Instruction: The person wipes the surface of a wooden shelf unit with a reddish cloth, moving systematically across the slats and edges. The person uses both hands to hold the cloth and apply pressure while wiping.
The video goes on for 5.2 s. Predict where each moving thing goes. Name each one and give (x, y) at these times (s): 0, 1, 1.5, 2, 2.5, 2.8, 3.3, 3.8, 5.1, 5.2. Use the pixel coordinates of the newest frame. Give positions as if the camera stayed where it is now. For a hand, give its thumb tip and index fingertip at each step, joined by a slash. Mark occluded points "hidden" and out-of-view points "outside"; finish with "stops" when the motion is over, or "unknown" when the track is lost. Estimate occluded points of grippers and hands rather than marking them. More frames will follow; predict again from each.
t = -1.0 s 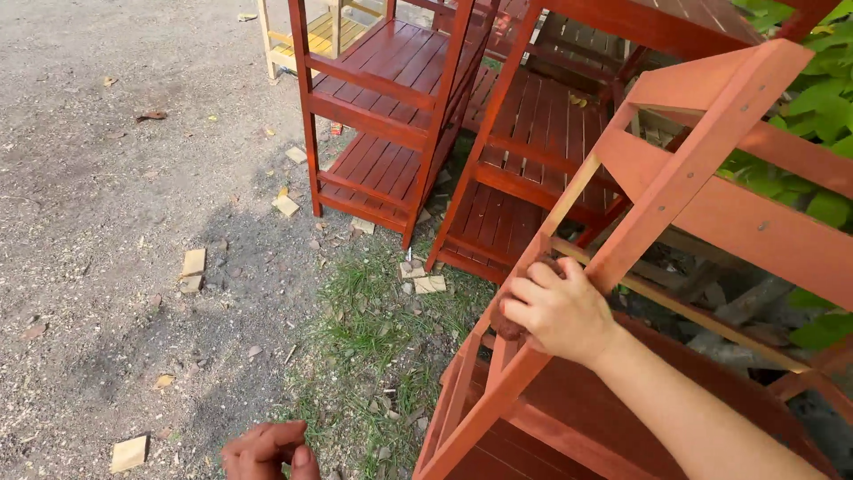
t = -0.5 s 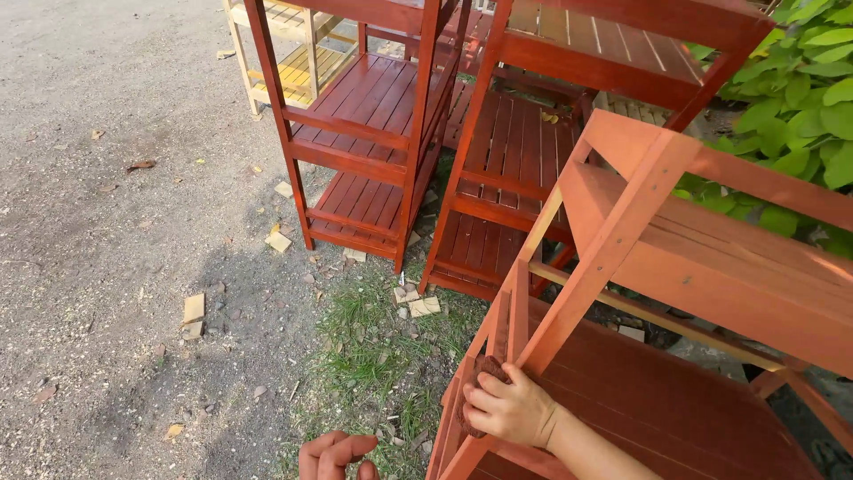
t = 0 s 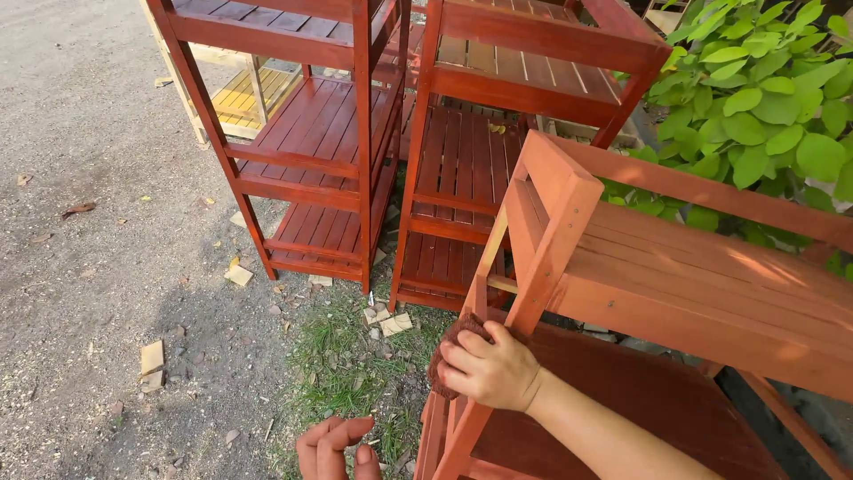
reddish-brown cloth: (453, 352) (651, 261) (551, 252) (570, 232) (557, 252) (504, 370) (566, 286) (776, 363) (558, 301) (575, 306)
left hand: (360, 439)/(359, 425) (385, 387)/(391, 377) (418, 395)/(426, 389) (407, 398)/(413, 396) (408, 400)/(421, 394) (424, 397)/(437, 392) (492, 380)/(506, 372) (579, 263)/(591, 249) (554, 260)/(565, 258) (577, 276)/(590, 272)
right hand: (451, 370)/(447, 368) (667, 246)/(711, 213) (542, 269)/(567, 238) (568, 240)/(600, 211) (557, 267)/(580, 237) (499, 383)/(519, 354) (529, 288)/(560, 275) (760, 348)/(798, 356) (530, 280)/(556, 294) (553, 287)/(580, 301)

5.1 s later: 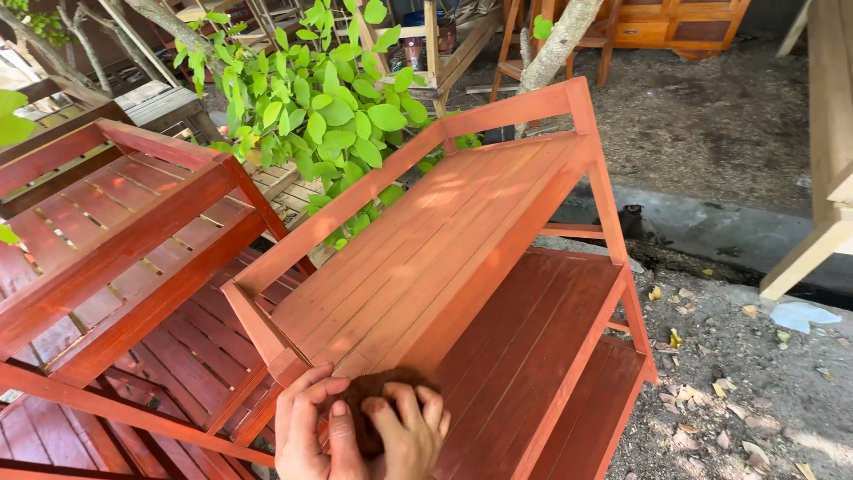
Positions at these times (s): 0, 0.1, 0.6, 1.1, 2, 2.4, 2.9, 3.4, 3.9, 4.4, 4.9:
reddish-brown cloth: (376, 400) (388, 387) (486, 269) (556, 187) (528, 181) (531, 175) (551, 157) (564, 121) (540, 147) (545, 162) (548, 155)
left hand: (335, 399)/(340, 385) (359, 389)/(362, 374) (437, 336)/(438, 319) (520, 233)/(511, 208) (507, 254)/(483, 200) (508, 257)/(488, 196) (505, 272)/(479, 206) (515, 216)/(483, 181) (516, 182)/(484, 164) (518, 182)/(483, 161) (512, 175)/(482, 161)
right hand: (345, 417)/(369, 400) (362, 398)/(386, 380) (477, 264)/(495, 257) (548, 181)/(563, 175) (517, 180)/(536, 169) (523, 174)/(537, 166) (545, 153)/(558, 149) (559, 103)/(568, 102) (535, 148)/(541, 131) (539, 162)/(545, 147) (545, 160)/(550, 144)

